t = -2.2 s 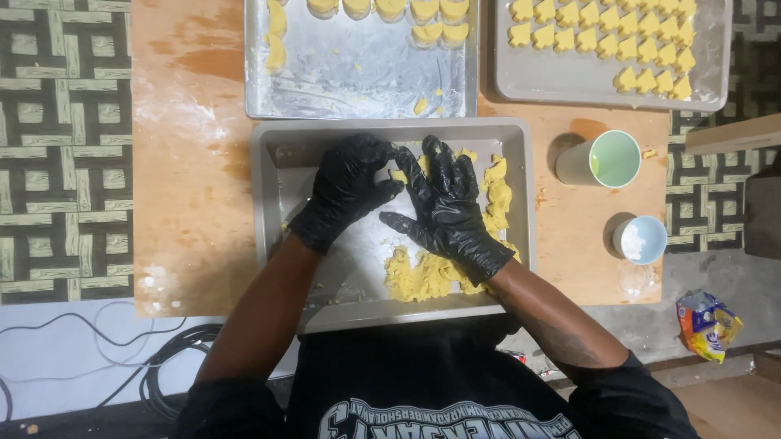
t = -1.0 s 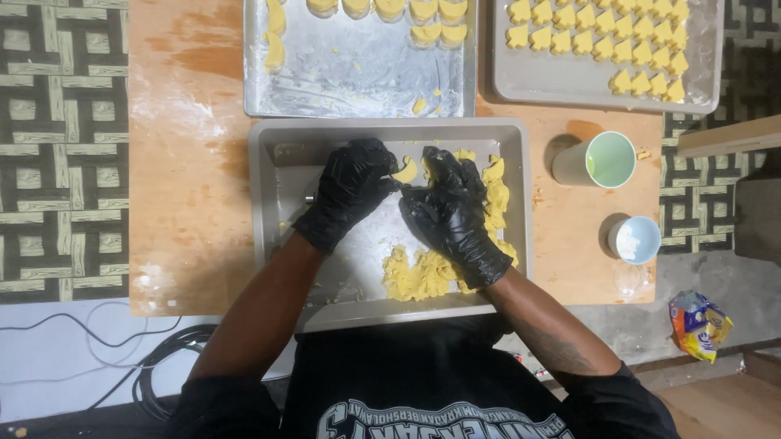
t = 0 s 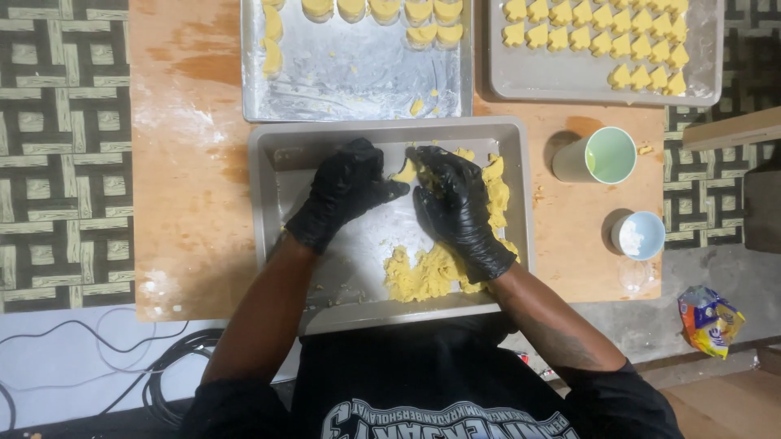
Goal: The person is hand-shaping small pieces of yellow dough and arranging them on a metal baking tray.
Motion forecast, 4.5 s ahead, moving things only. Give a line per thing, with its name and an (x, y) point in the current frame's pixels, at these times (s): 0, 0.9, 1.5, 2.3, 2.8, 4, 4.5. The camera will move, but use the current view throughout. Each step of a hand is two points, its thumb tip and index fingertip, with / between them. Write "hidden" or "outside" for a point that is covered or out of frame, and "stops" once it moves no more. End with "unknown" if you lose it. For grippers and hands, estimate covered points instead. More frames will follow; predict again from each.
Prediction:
crescent-shaped yellow dough piece: (405, 173) (392, 181) (406, 189) (421, 176) (433, 183) (419, 181) (419, 181)
metal crescent cookie cutter: (394, 160) (382, 162) (380, 176) (395, 187) hidden (397, 193) (397, 194)
left hand: (397, 189)/(378, 178) (375, 169)/(380, 145) (394, 163)/(394, 138) (421, 184)/(411, 156) (428, 203)/(414, 153) (422, 190)/(418, 155) (427, 191)/(421, 159)
right hand: (412, 184)/(414, 162) (388, 184)/(397, 174) (430, 170)/(417, 159) (429, 161)/(430, 145) (432, 163)/(434, 143) (418, 188)/(432, 146) (411, 184)/(424, 145)

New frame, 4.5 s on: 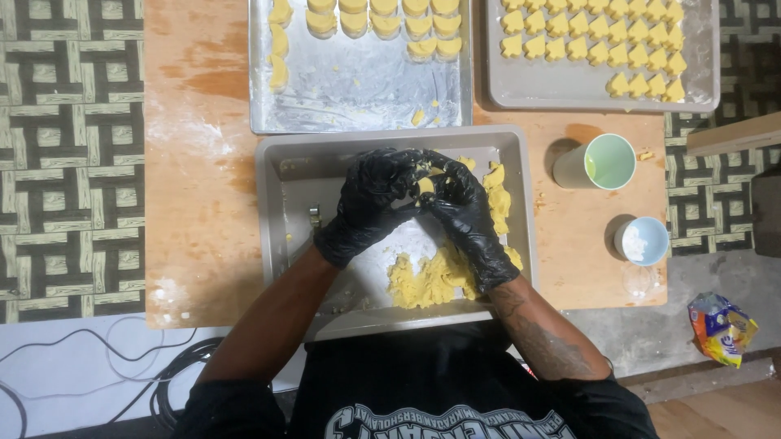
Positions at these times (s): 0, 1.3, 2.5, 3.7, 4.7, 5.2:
crescent-shaped yellow dough piece: (426, 185) hidden (429, 185) hidden (426, 166) (414, 153)
metal crescent cookie cutter: (404, 200) (408, 201) (406, 201) hidden (403, 188) (379, 222)
left hand: (433, 197)/(427, 165) (431, 199)/(422, 167) (427, 194)/(420, 164) (428, 202)/(422, 173) (429, 188)/(419, 154) (421, 169)/(406, 148)
right hand: (418, 189)/(430, 151) (428, 182)/(438, 144) (407, 191)/(421, 153) (419, 176)/(425, 154) (459, 163)/(443, 144) (447, 172)/(435, 144)

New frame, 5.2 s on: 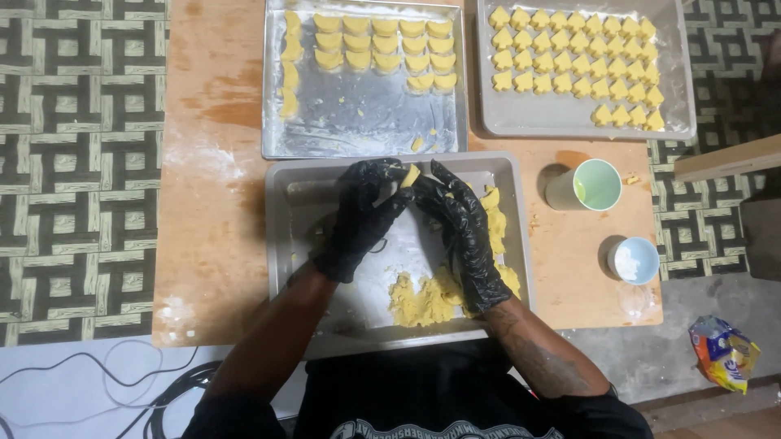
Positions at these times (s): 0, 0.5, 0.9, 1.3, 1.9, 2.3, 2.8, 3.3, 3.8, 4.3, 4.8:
crescent-shaped yellow dough piece: (410, 177) (375, 152) (404, 75) (403, 101) (403, 101) (412, 98) (404, 103) (397, 100) (398, 84) stops
left hand: (416, 191)/(402, 172) (362, 163)/(357, 144) (419, 92)/(404, 65) (377, 118)/(375, 90) (447, 150)/(411, 113) (443, 161)/(417, 118) (437, 156)/(414, 132) (436, 135)/(405, 104) (444, 116)/(406, 91) (439, 117)/(407, 90) (464, 128)/(450, 99)
right hand: (439, 193)/(429, 167) (402, 248)/(403, 215) (406, 253)/(404, 217) (411, 253)/(405, 216) (413, 247)/(412, 214) (412, 245)/(408, 214) (413, 236)/(411, 206) stops

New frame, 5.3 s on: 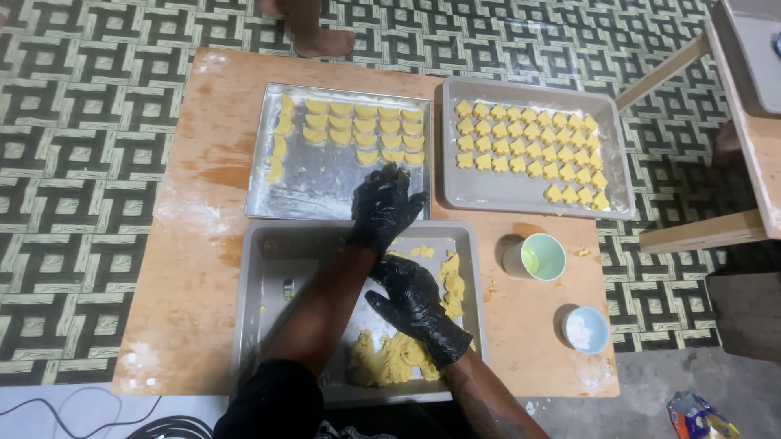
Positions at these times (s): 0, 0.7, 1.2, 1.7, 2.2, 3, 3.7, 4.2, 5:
left hand: (423, 196)/(404, 173) (406, 188)/(380, 173) (413, 195)/(392, 169) (411, 193)/(390, 169) (400, 191)/(382, 179) stops

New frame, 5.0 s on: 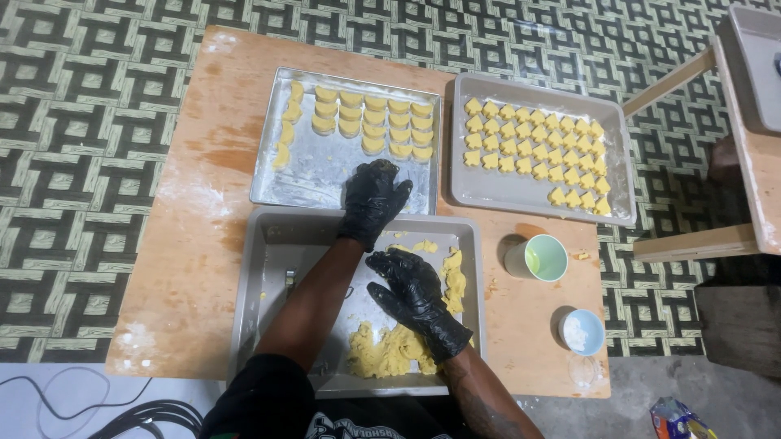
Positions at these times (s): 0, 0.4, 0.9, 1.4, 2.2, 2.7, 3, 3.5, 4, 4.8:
lump of yellow dough scraps: hidden hidden (393, 255) (387, 279) (390, 273) (437, 268) (447, 269) hidden hidden (428, 281)
right hand: (369, 288)/(369, 264) (378, 275)/(379, 252) (390, 285)/(394, 250) (371, 290)/(375, 266) (381, 276)/(381, 261) (442, 238)/(424, 241) (447, 229)/(439, 257) (408, 266)/(421, 237) (421, 256)/(415, 241) (406, 288)/(414, 275)

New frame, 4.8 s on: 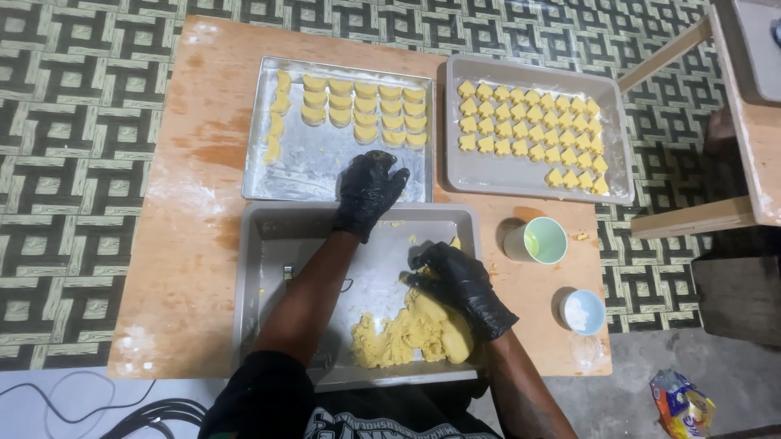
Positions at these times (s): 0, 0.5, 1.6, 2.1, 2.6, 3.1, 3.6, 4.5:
lump of yellow dough scraps: (425, 271) (415, 267) (415, 283) (422, 259) (419, 262) (418, 256) (421, 266) (415, 255)
right hand: (402, 279)/(410, 265) (413, 320)/(405, 281) (418, 283)/(400, 269) (403, 267)/(399, 243) (406, 265)/(399, 246) (406, 251)/(405, 238) (398, 248)/(407, 242) (409, 249)/(414, 211)

